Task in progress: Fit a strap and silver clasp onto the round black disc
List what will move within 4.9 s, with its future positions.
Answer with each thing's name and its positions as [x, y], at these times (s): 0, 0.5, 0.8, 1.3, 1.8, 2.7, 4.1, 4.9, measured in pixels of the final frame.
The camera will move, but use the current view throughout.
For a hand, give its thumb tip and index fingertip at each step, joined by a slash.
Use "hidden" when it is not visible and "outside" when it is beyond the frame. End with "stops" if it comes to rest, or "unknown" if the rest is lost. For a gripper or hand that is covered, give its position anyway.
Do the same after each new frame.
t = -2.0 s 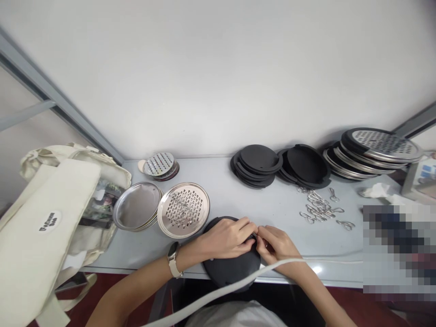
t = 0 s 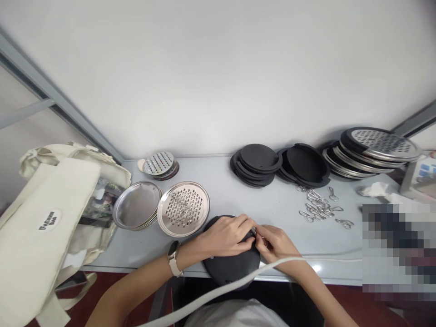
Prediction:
left hand: [253, 238]/[252, 230] [251, 239]/[255, 229] [251, 238]/[253, 231] [251, 238]/[255, 228] [251, 238]/[255, 221] [251, 238]/[256, 225] [251, 237]/[255, 225] [252, 236]/[252, 228]

